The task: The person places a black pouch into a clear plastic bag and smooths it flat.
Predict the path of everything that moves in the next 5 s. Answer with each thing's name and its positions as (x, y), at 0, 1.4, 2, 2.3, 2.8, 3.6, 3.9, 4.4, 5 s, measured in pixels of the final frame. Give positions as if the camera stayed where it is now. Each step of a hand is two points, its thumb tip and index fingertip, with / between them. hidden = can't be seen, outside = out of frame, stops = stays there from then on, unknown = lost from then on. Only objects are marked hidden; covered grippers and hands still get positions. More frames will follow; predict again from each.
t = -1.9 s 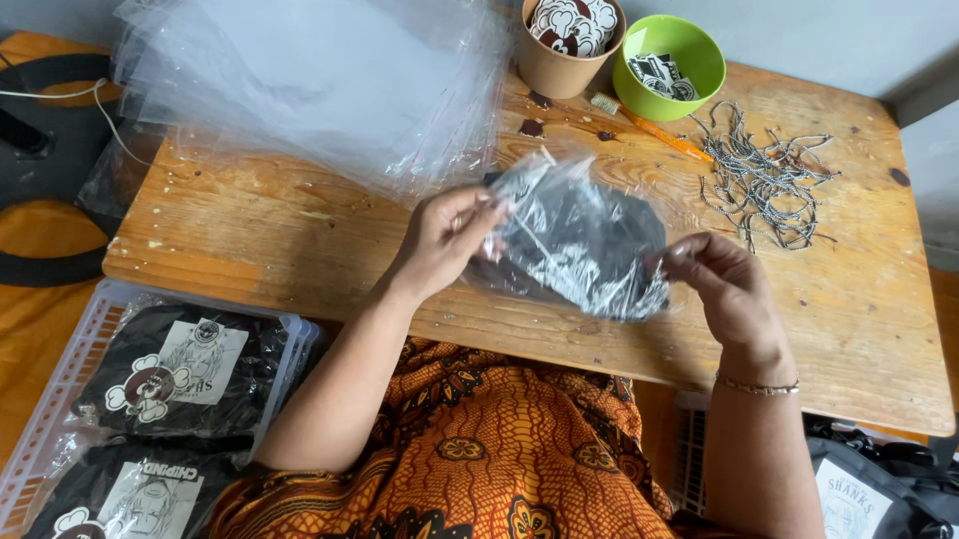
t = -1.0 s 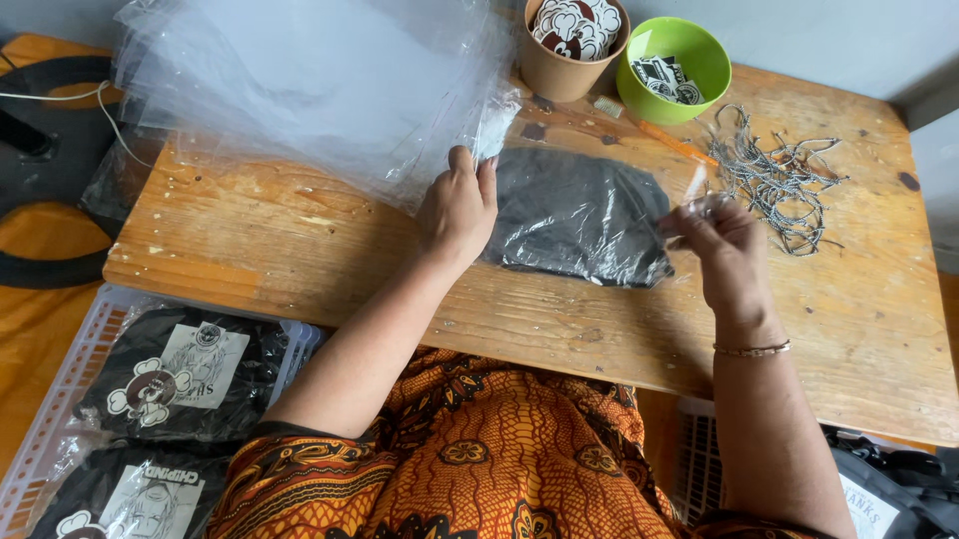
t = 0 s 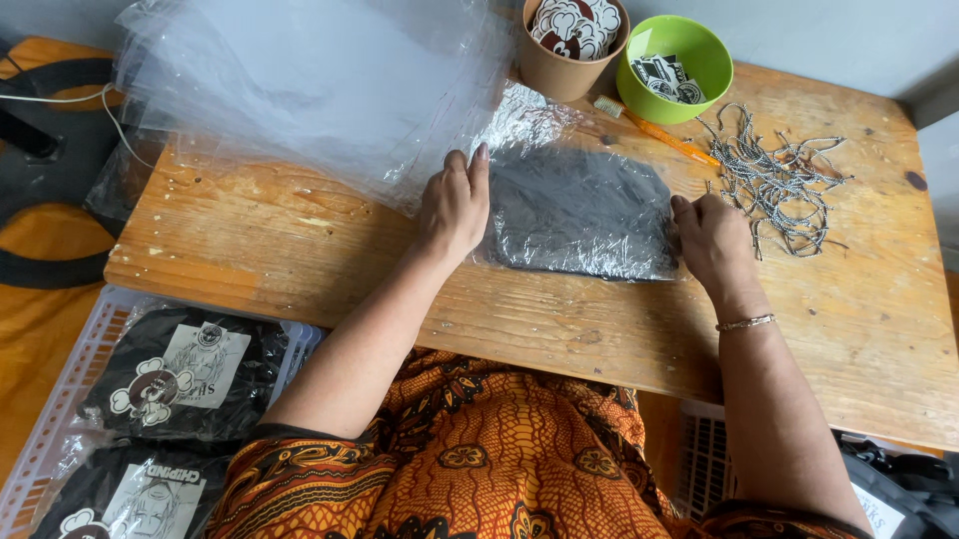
left hand: (485, 150)/(475, 178) (572, 195)/(556, 161) (563, 202)/(554, 163) stops
right hand: (677, 198)/(687, 220) (558, 223)/(581, 170) (568, 211)/(577, 170) (563, 215)/(574, 172) (564, 217)/(575, 175) (562, 220)/(574, 178) (561, 221)/(574, 178) (576, 220)/(587, 175) (536, 196)/(553, 156)

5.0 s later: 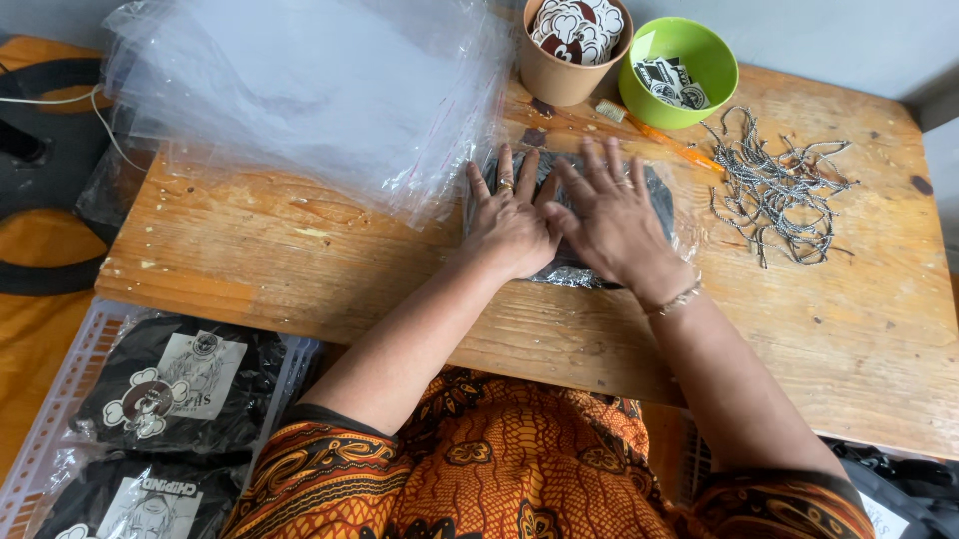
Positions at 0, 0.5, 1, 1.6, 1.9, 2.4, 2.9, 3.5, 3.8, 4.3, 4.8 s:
black pouch in clear plastic bag: (571, 217) (572, 218) (573, 219) (574, 221) (571, 218) (567, 208) (622, 199) (633, 142) (607, 157) (596, 186) (590, 198)
left hand: (562, 212)/(556, 172) (565, 214)/(554, 174) (564, 211)/(550, 173) (562, 214)/(549, 174) (561, 209)/(550, 175) (564, 166)/(537, 149) (552, 280)/(566, 156) (534, 142)/(525, 177) (525, 127)/(519, 168) (533, 191)/(511, 177) (515, 182)/(493, 175)
right hand: (538, 206)/(555, 164) (584, 201)/(593, 158) (592, 209)/(600, 159) (598, 224)/(625, 167) (575, 308)/(575, 209) (601, 275)/(605, 223) (677, 205)/(666, 196) (698, 213)/(698, 182) (702, 166)/(691, 168) (677, 208)/(686, 227) (680, 183)/(712, 184)

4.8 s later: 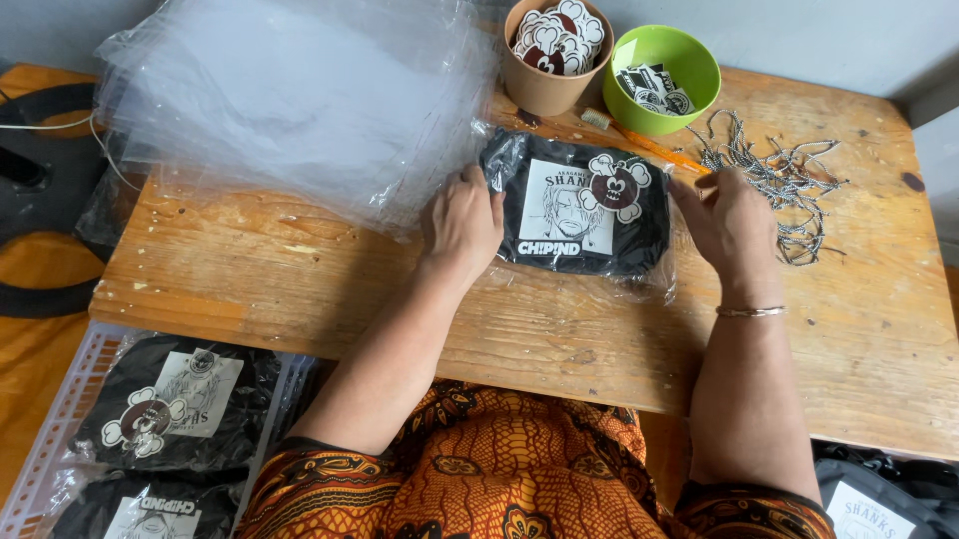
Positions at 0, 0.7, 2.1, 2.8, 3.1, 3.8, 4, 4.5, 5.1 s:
left hand: (502, 193)/(480, 186) (538, 166)/(539, 143) (573, 186)/(534, 141) (543, 170)/(526, 127) (619, 213)/(600, 170) (580, 188)/(539, 140) (576, 187)/(526, 141) (589, 174)/(550, 130) (589, 198)/(565, 158)
right hand: (666, 189)/(699, 188) (586, 205)/(621, 158) (560, 180)/(589, 145) (593, 199)/(622, 153) (593, 204)/(619, 154) (590, 199)/(621, 153) (590, 200)/(621, 154) (592, 198)/(625, 154) (590, 191)/(627, 156)

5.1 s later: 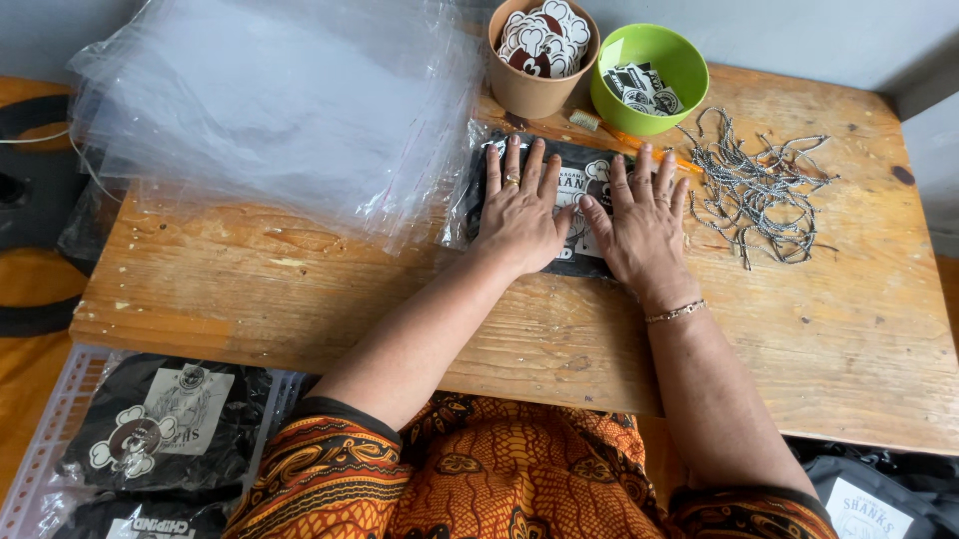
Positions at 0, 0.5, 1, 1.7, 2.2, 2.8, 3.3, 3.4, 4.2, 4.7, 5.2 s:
left hand: (579, 202)/(555, 161) (583, 201)/(555, 161) (569, 197)/(550, 160) (576, 190)/(553, 153) (569, 186)/(539, 152) (575, 170)/(545, 118) (574, 180)/(557, 147) (575, 181)/(557, 147) (577, 185)/(556, 148) (568, 173)/(556, 142) (561, 174)/(556, 144)
right hand: (580, 194)/(617, 157) (573, 205)/(605, 161) (574, 204)/(606, 164) (581, 197)/(616, 156) (579, 208)/(613, 163) (584, 186)/(619, 138) (569, 187)/(595, 156) (567, 186)/(595, 156) (596, 183)/(621, 156) (591, 196)/(622, 156) (591, 195)/(621, 157)

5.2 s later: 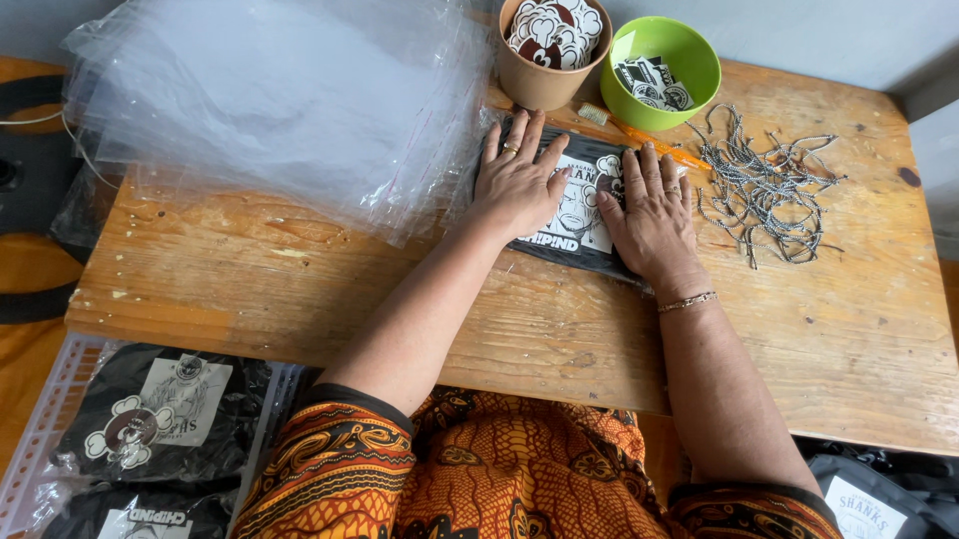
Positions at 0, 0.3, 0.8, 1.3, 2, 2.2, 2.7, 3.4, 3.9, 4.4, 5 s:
left hand: (569, 170)/(564, 139) (564, 171)/(564, 138) (557, 166)/(554, 132) (546, 158)/(523, 106) (596, 189)/(571, 156) (571, 176)/(537, 134) (590, 185)/(567, 146) stops
right hand: (599, 192)/(629, 154) (598, 196)/(628, 153) (595, 197)/(628, 152) (600, 195)/(628, 152) (594, 195)/(629, 152) (596, 197)/(630, 152) (599, 184)/(639, 141) (596, 197)/(630, 156) (573, 181)/(606, 142) (620, 181)/(661, 151) (630, 178)/(675, 150)

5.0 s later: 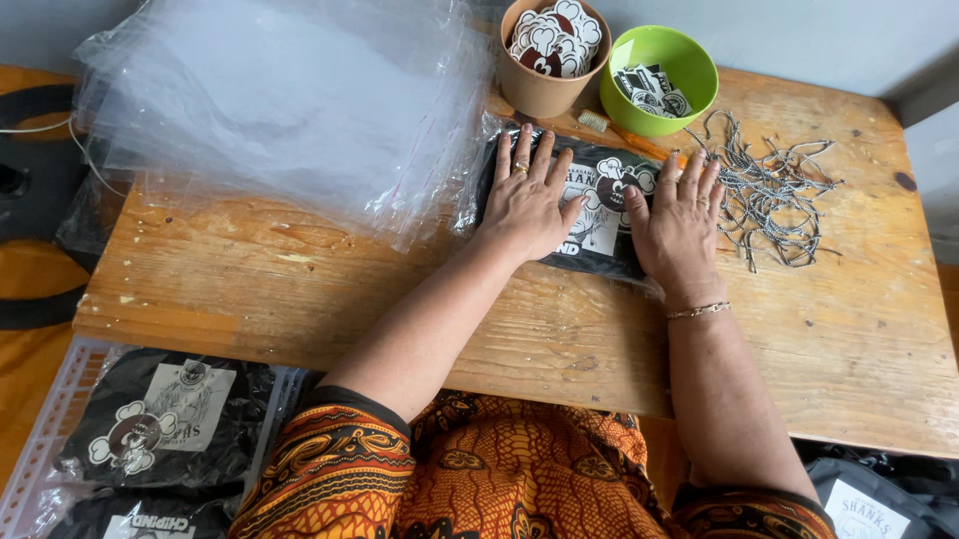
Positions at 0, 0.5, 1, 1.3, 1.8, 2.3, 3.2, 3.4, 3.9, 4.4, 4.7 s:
black pouch in clear plastic bag: (575, 204) (575, 203) (572, 203) (570, 204) (571, 204) (569, 221) (569, 230) stops
left hand: (589, 197)/(567, 155) (584, 185)/(566, 150) (567, 187)/(549, 149) (564, 176)/(548, 130) (574, 189)/(557, 155) (545, 166)/(526, 160) (504, 148)/(491, 141) (505, 149)/(491, 141) (517, 127)/(518, 112) (574, 188)/(559, 155) (587, 201)/(575, 169)
right hand: (630, 183)/(674, 156) (608, 195)/(638, 158) (598, 204)/(628, 158) (602, 202)/(634, 153) (596, 203)/(627, 159) (627, 210)/(664, 197) (586, 205)/(621, 171) (586, 205)/(620, 169) (594, 209)/(621, 167) (595, 201)/(632, 161) (593, 205)/(623, 166)

